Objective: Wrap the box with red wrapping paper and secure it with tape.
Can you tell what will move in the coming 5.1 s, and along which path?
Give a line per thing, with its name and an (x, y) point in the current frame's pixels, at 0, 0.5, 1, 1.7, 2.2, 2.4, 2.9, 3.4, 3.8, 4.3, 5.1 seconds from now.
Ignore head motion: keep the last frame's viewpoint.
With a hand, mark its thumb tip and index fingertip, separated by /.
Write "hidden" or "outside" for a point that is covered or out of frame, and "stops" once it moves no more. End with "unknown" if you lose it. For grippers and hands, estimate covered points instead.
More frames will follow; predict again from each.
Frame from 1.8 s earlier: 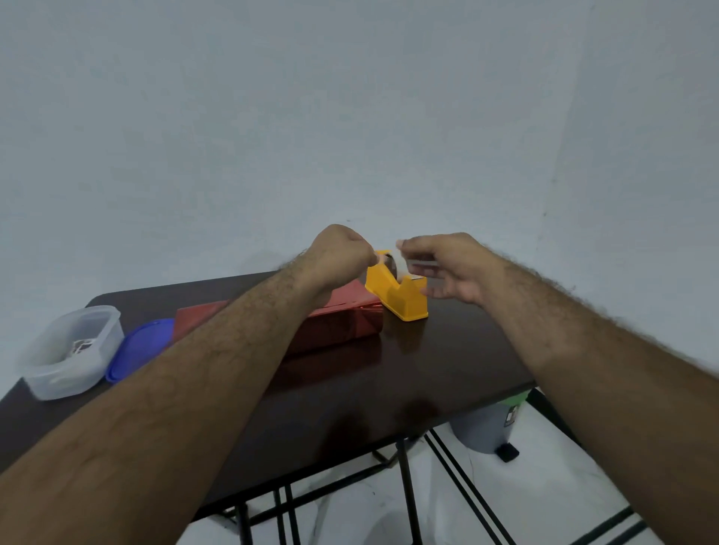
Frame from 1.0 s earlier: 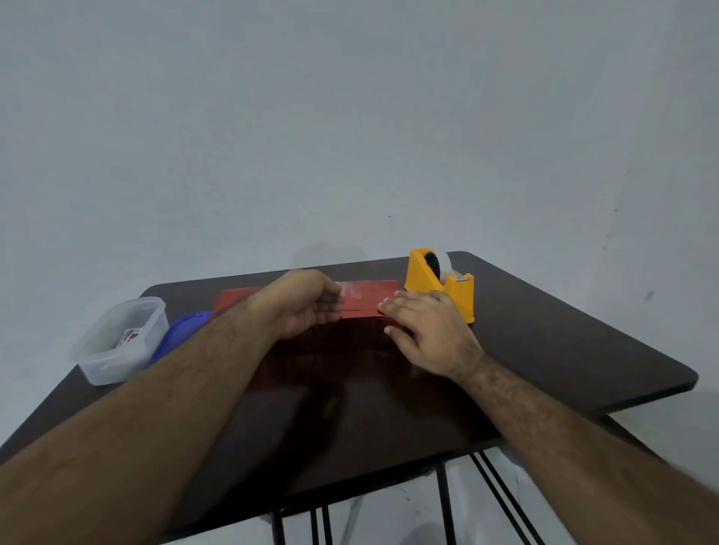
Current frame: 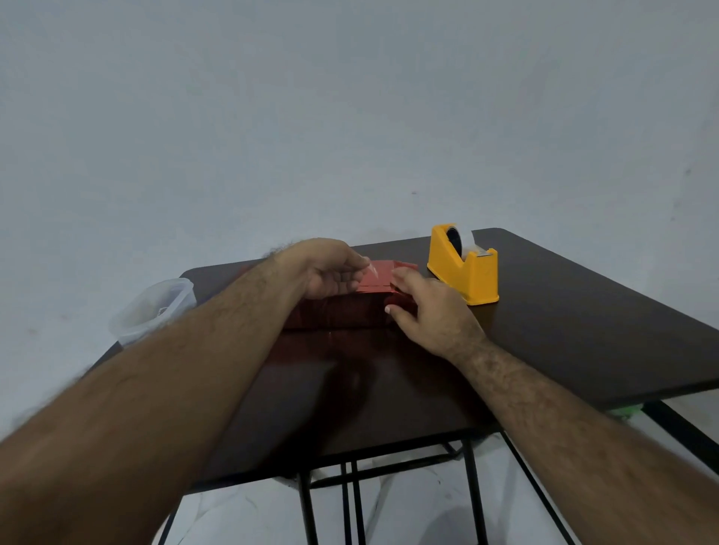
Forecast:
piece of clear tape: (373, 270) (384, 267) (379, 275) (374, 287) (372, 287) (370, 285) (370, 285) hidden hidden hidden hidden
left hand: (363, 267)/(368, 270) (374, 262)/(377, 261) (372, 272)/(373, 272) (363, 283)/(364, 277) (359, 287)/(357, 277) (360, 274)/(358, 273) (361, 275)/(359, 272) (389, 262)/(389, 263) (464, 247)/(462, 253) (472, 260)/(467, 251) (483, 262)/(482, 254)
right hand: (387, 307)/(394, 269) (378, 314)/(395, 252) (381, 316)/(388, 267) (381, 314)/(386, 285) (382, 314)/(387, 286) (383, 315)/(387, 285) (383, 319)/(387, 282) (447, 271)/(459, 255) (470, 281)/(486, 280) stops

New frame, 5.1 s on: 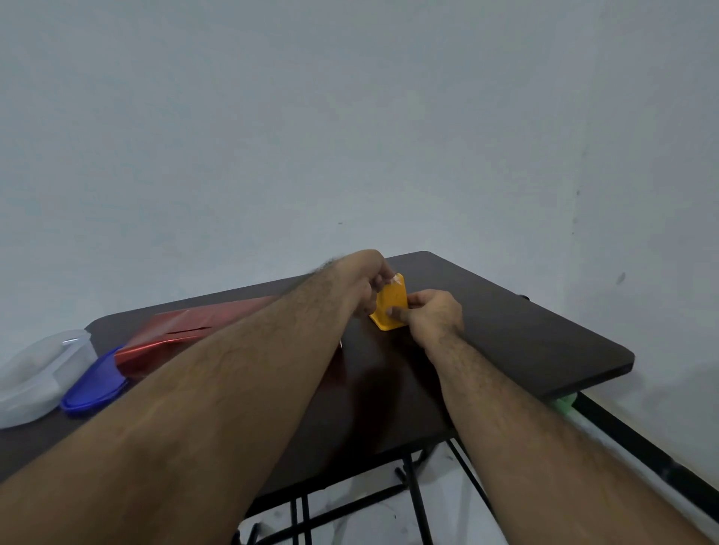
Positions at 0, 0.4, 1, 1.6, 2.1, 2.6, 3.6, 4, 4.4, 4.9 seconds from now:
piece of clear tape: hidden (393, 279) (389, 282) (350, 248) (262, 259) (200, 286) (169, 299) (160, 301) (170, 296) (185, 308)
left hand: (390, 287)/(385, 280) (391, 291)/(385, 283) (387, 284)/(379, 284) (354, 253)/(342, 262) (251, 252)/(249, 263) (197, 279)/(200, 286) (165, 295)/(170, 300) (164, 305)/(165, 308) (160, 295)/(168, 297) (174, 305)/(189, 314)
right hand: (385, 308)/(403, 301) (390, 307)/(405, 300) (426, 287)/(421, 283) (357, 254)/(355, 257) (287, 268)/(293, 268) (218, 289)/(222, 289) (185, 304)/(193, 307) (164, 305)/(180, 312) (206, 315)/(223, 307) (208, 348)/(219, 322)

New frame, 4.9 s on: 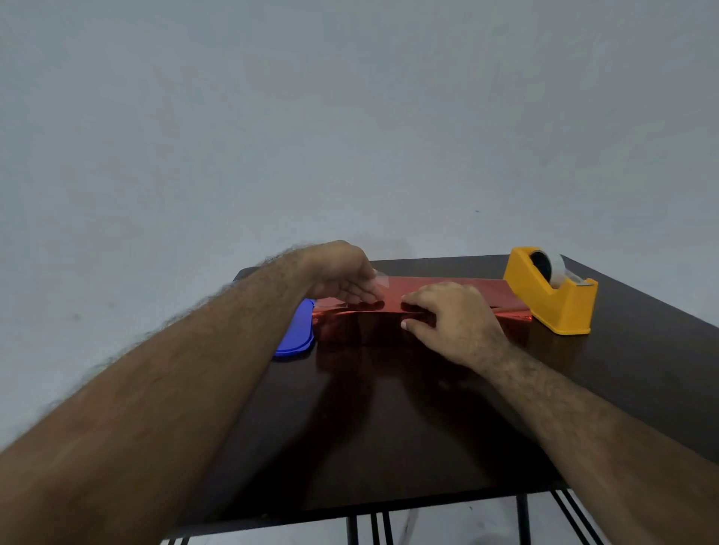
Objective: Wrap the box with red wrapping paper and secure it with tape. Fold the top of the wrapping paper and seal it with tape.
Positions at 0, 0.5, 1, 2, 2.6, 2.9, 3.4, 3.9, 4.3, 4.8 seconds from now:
box wrapped in red foil paper: (416, 311) (416, 311) (416, 311) (416, 311) (416, 311) (416, 311) (424, 315) (410, 265) (403, 275) (403, 265)
piece of clear tape: (381, 279) (391, 297) (388, 298) (386, 305) (380, 306) (387, 307) (387, 307) hidden hidden hidden
left hand: (367, 274)/(374, 284) (377, 290)/(379, 297) (374, 291)/(377, 299) (370, 300)/(368, 306) (364, 302)/(360, 295) (374, 303)/(376, 304) (377, 292)/(369, 297) (362, 278)/(321, 252) (411, 268)/(367, 237) (417, 273)/(360, 224)
right hand: (403, 322)/(405, 298) (401, 320)/(399, 280) (401, 318)/(396, 287) (400, 316)/(386, 296) (400, 317)/(389, 298) (401, 315)/(388, 296) (404, 332)/(407, 300) (429, 269)/(436, 256) (446, 248)/(426, 249) (456, 193)/(447, 197)

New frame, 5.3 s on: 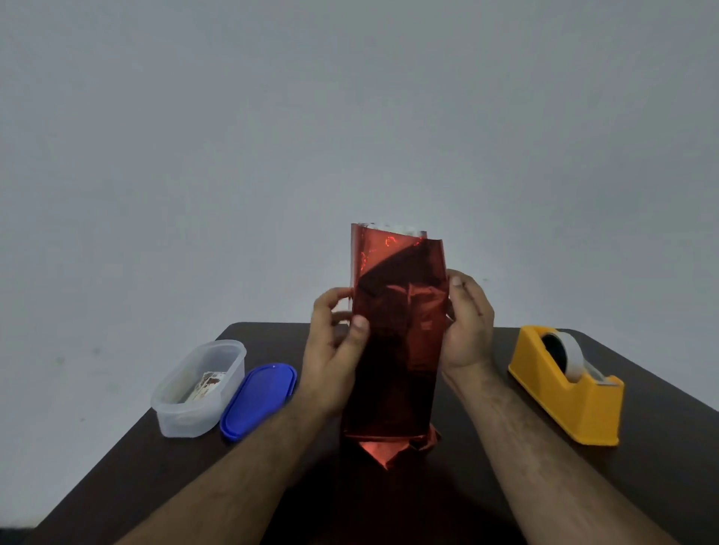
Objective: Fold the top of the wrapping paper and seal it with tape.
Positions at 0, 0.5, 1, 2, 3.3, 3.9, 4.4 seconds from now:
left hand: (366, 319)/(354, 292) (369, 270)/(358, 274) (366, 274)/(370, 271) (384, 247)/(382, 276) (397, 258)/(395, 263) (401, 274)/(393, 260) (374, 262)/(367, 266)
right hand: (454, 280)/(433, 275) (453, 282)/(432, 275) (413, 239)/(414, 249) (410, 270)/(405, 276) (413, 265)/(410, 262) (430, 227)/(431, 239) (425, 265)/(423, 272)

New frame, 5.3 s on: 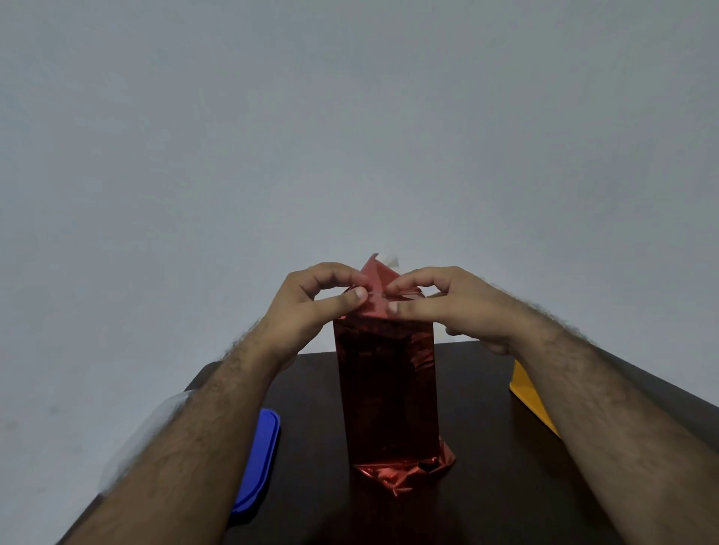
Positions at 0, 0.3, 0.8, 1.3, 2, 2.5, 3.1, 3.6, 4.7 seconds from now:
box wrapped in red foil paper: (389, 382) (389, 383) (390, 381) (391, 382) (391, 384) (396, 387) (399, 388) (413, 396) (414, 394)
left hand: (362, 291)/(365, 285) (374, 305)/(371, 292) (381, 305)/(385, 286) (387, 316)/(390, 287) (392, 306)/(389, 292) (402, 310)/(394, 298) (410, 322)/(397, 301) (431, 315)/(416, 298) (429, 314)/(413, 301)
right hand: (391, 304)/(388, 291) (387, 326)/(385, 291) (389, 312)/(381, 280) (395, 316)/(387, 291) (401, 329)/(392, 300) (405, 334)/(396, 289) (528, 316)/(534, 334) (614, 396)/(618, 398) (607, 385)/(603, 385)

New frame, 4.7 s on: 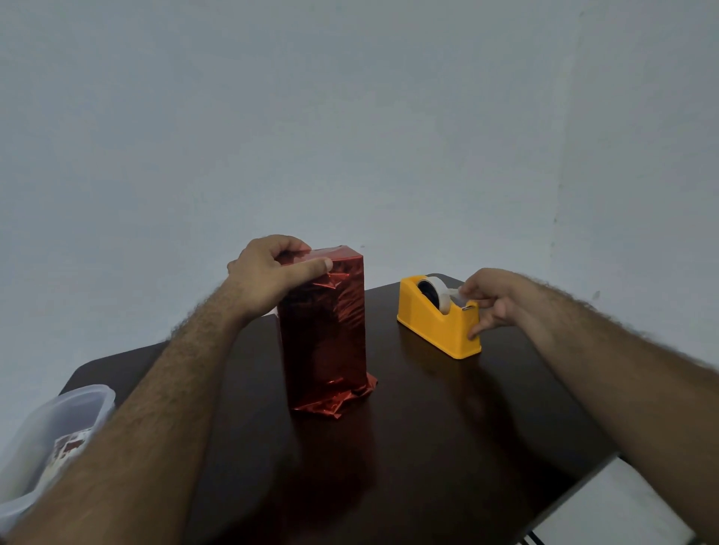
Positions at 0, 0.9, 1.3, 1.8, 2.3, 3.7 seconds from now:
piece of clear tape: hidden (473, 307) (471, 309) (471, 325) (431, 254) (302, 250)
right hand: (459, 298)/(457, 299) (472, 319)/(472, 313) (467, 319)/(471, 317) (467, 336)/(472, 332) (434, 259)/(435, 258) (308, 252)/(306, 252)

